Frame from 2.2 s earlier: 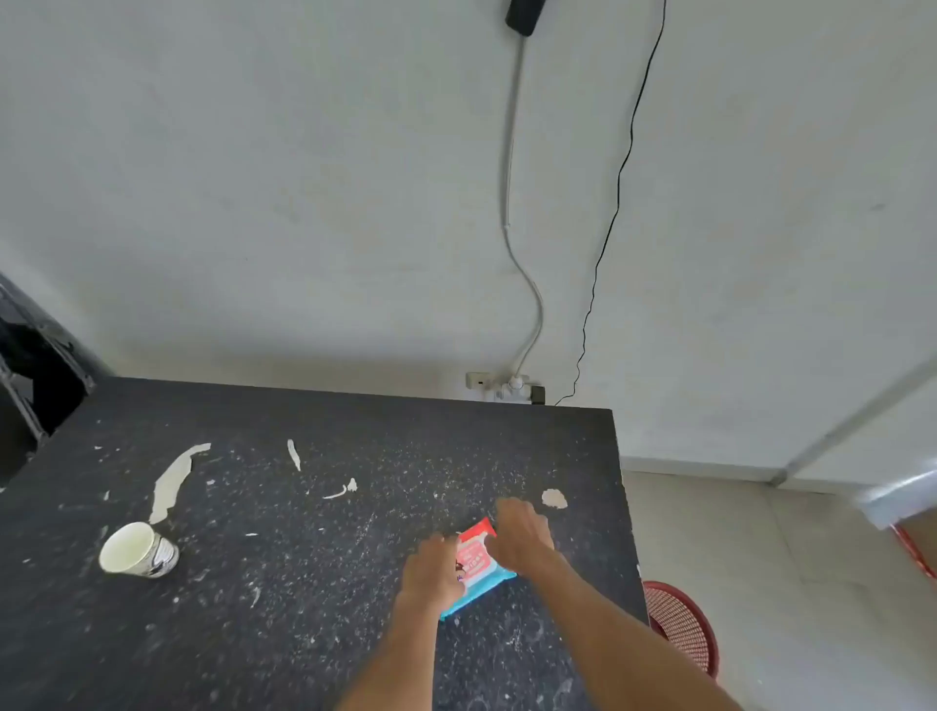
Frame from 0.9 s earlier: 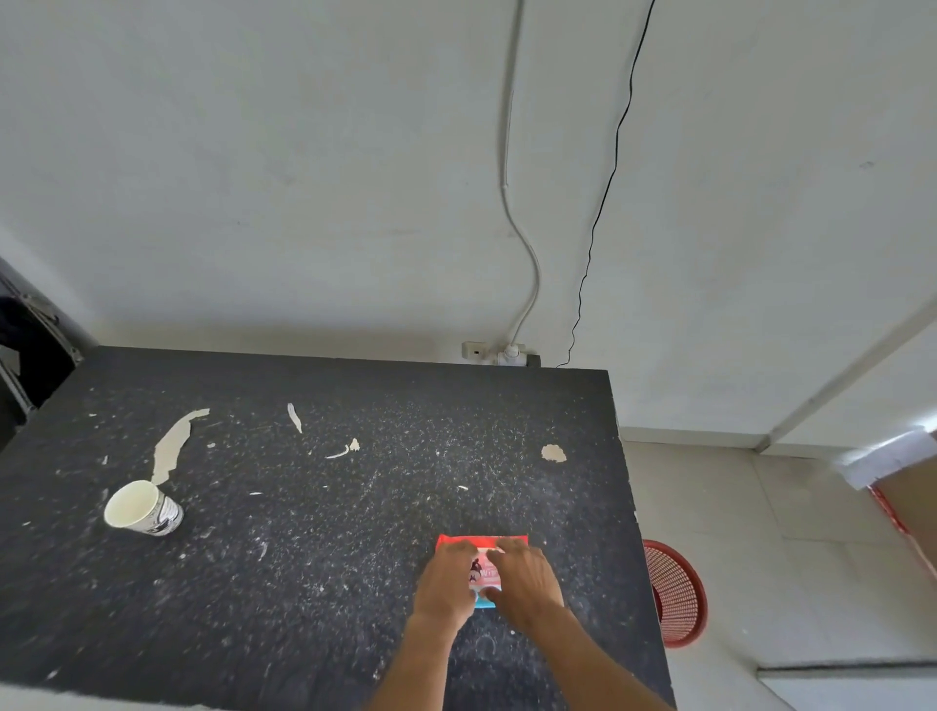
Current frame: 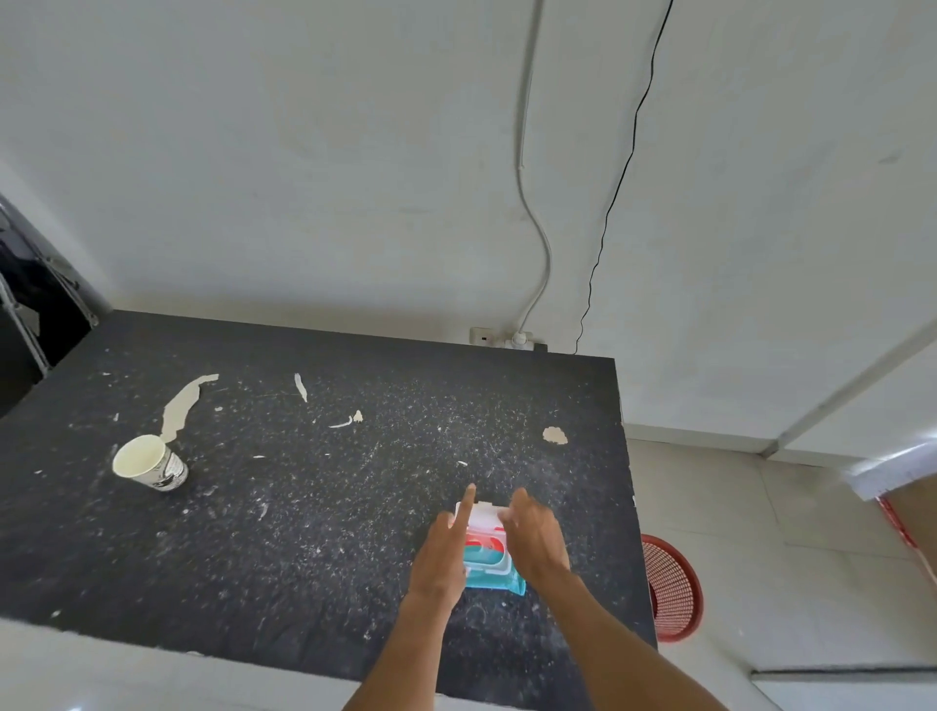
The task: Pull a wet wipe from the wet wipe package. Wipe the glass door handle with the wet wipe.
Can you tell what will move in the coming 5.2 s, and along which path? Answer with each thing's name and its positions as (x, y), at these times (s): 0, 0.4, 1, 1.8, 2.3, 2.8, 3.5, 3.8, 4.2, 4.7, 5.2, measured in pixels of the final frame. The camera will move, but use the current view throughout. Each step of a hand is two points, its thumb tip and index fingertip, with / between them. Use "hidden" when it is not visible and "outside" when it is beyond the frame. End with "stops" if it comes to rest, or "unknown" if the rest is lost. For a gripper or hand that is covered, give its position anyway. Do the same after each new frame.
white wet wipe: hidden hidden hidden (519, 531) (530, 634) (529, 645) (578, 667) (628, 624) outside hidden hidden
left hand: (469, 556)/(466, 483) (463, 561)/(460, 504) (474, 536)/(482, 537) (465, 576)/(466, 521) (459, 602)/(472, 542) (465, 607)/(472, 542) (494, 666)/(501, 622) (612, 596)/(603, 591) outside unknown
right hand: (503, 509)/(508, 510) (489, 548)/(489, 534) (500, 538)/(490, 547) (527, 493)/(524, 490) (489, 561)/(489, 547) (494, 572)/(500, 549) (569, 600)/(576, 574) (651, 594)/(654, 547) outside unknown

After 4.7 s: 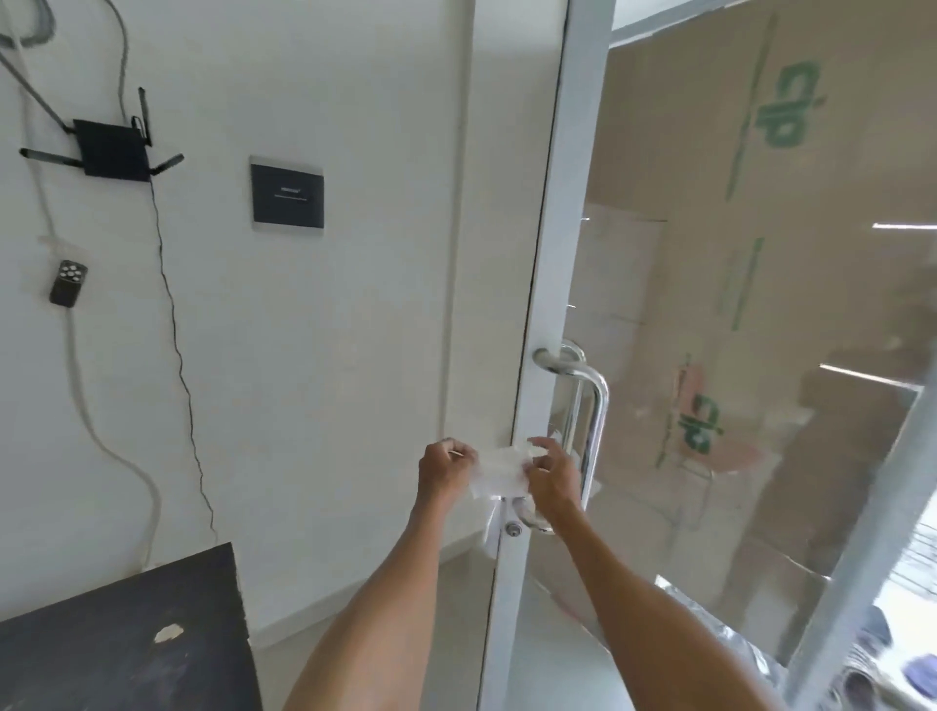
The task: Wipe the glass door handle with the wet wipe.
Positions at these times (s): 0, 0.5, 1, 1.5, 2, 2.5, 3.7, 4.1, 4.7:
white wet wipe: (501, 472) (596, 415) (567, 364) (549, 366) (547, 357) hidden (583, 378) (580, 376) (576, 371)
left hand: (471, 457)/(478, 462) (570, 405)/(564, 401) (536, 365)/(545, 364) (521, 368)/(528, 366) (525, 348)/(532, 340) (541, 353)/(551, 352) (548, 355)/(548, 357) (556, 369)/(560, 363) (553, 370)/(561, 362)
right hand: (531, 468)/(528, 445) (603, 411)/(615, 403) (594, 354)/(585, 352) (583, 355)/(576, 336) (548, 365)/(556, 360) (560, 360)/(550, 352) (589, 386)/(594, 370) stops

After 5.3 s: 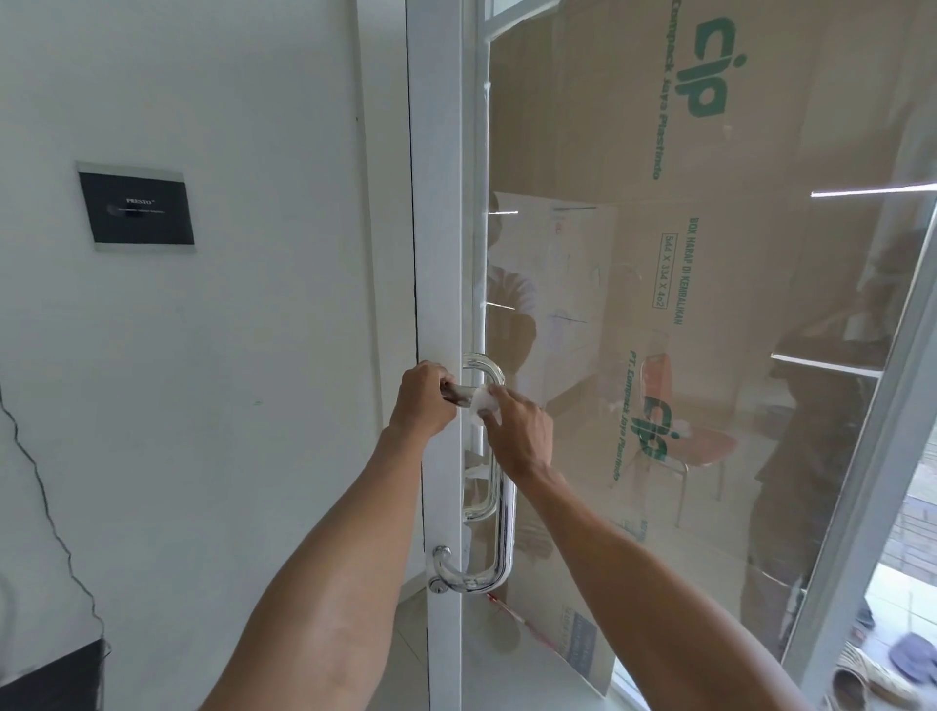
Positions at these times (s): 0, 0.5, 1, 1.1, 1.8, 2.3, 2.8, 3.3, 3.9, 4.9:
white wet wipe: (482, 403) (506, 428) (504, 452) (506, 443) (504, 452) (508, 473) (507, 442) (503, 500) (503, 527) (498, 570)
left hand: (442, 405)/(452, 389) (441, 404)/(450, 376) (451, 407)/(454, 392) (451, 406)/(454, 393) (454, 406)/(454, 392) (449, 408)/(453, 392) (447, 407)/(451, 391) (448, 407)/(453, 391) (449, 410)/(454, 389) (435, 431)/(450, 383)
right hand: (484, 409)/(487, 389) (500, 436)/(510, 422) (502, 460)/(516, 450) (502, 450)/(516, 442) (503, 462)/(516, 453) (502, 487)/(511, 481) (503, 452)/(511, 442) (503, 512)/(508, 501) (499, 539)/(509, 530) (495, 581)/(503, 574)

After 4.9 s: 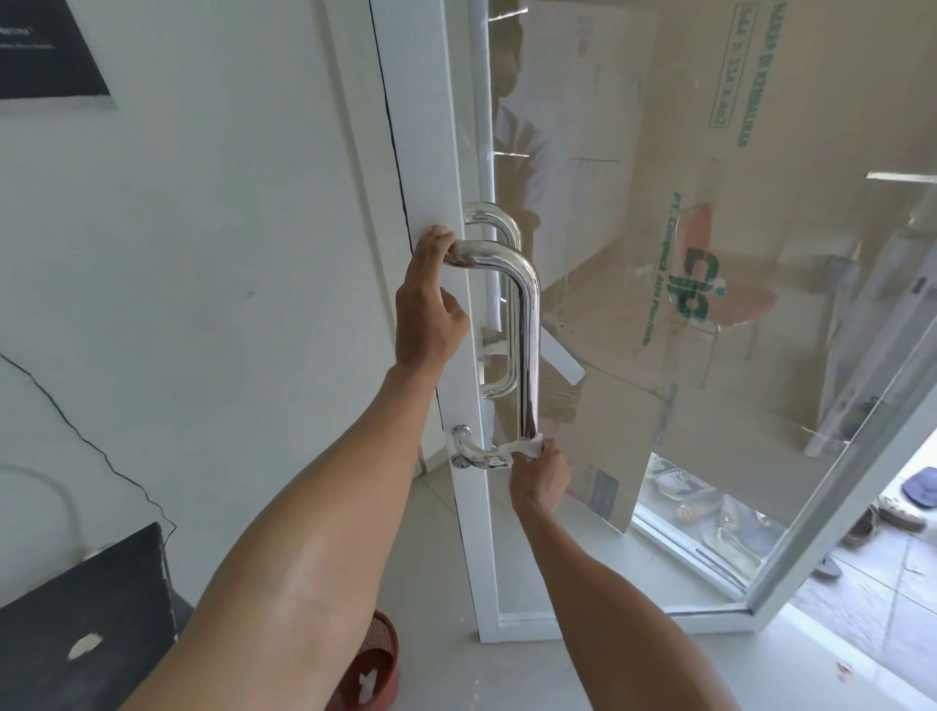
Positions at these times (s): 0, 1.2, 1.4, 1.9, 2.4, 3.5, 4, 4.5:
white wet wipe: (523, 447) (515, 444) (520, 439) (520, 417) (519, 376) (516, 286) (507, 273) (492, 260)
left hand: (435, 300)/(448, 236) (435, 301)/(448, 237) (436, 301)/(449, 238) (435, 301)/(450, 237) (429, 310)/(451, 242) (427, 308)/(451, 242) (448, 306)/(453, 249) (453, 313)/(455, 247)
right hand: (519, 458)/(528, 450) (510, 447)/(514, 450) (511, 438)/(527, 427) (507, 420)/(519, 406) (506, 377)/(516, 368) (499, 286)/(514, 271) (492, 278)/(503, 245) (485, 280)/(482, 230)

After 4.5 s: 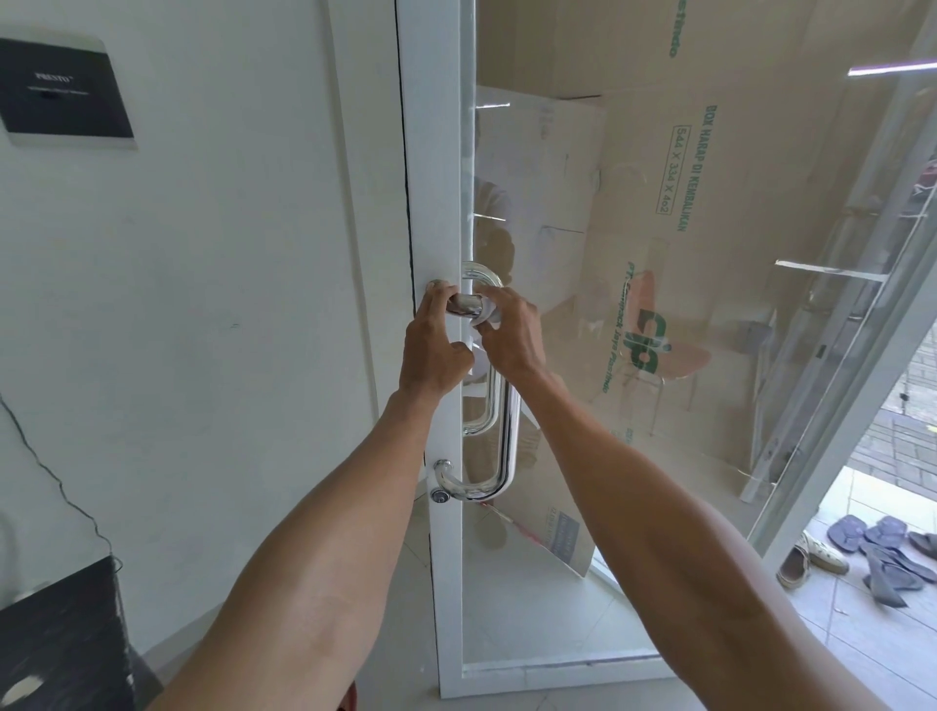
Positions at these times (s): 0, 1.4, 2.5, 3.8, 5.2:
white wet wipe: (488, 311) (518, 317) (457, 285) (478, 331) (524, 320)
left hand: (454, 352)/(460, 298) (472, 322)/(503, 302) (461, 337)/(432, 279) (481, 329)/(480, 314) (513, 387)/(530, 330)
right hand: (481, 326)/(480, 286) (500, 365)/(514, 369) (499, 365)/(513, 367) (498, 365)/(514, 370) (522, 363)/(516, 374)

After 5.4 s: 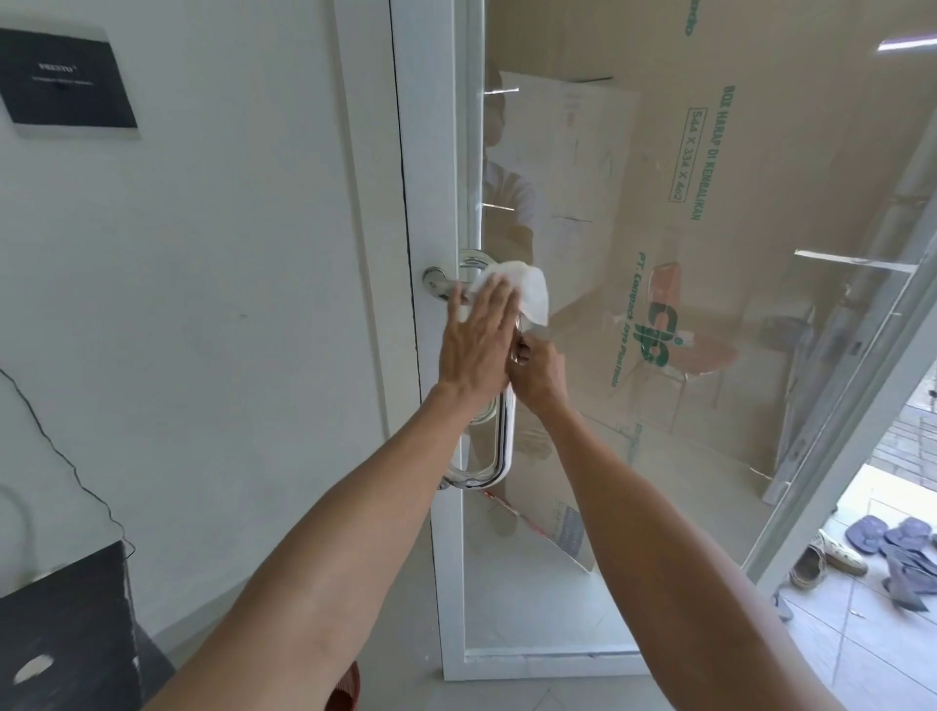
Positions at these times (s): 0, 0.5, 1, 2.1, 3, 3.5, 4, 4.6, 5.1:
white wet wipe: (514, 290) (491, 290) (457, 296) (502, 328) (497, 387) (501, 438) (486, 449) (465, 473) (467, 473)
left hand: (501, 352)/(512, 284) (464, 340)/(493, 272) (428, 293)/(437, 253) (420, 313)/(444, 274) (427, 314)/(444, 272) (431, 314)/(446, 273) (433, 313)/(442, 269) (428, 318)/(435, 266) (433, 328)/(432, 269)
right hand: (506, 357)/(509, 357) (492, 354)/(515, 336) (463, 278)/(463, 298) (490, 323)/(508, 329) (490, 386)/(506, 395) (488, 431)/(502, 426) (482, 451)/(490, 453) (458, 457)/(470, 473) (465, 460)/(482, 467)

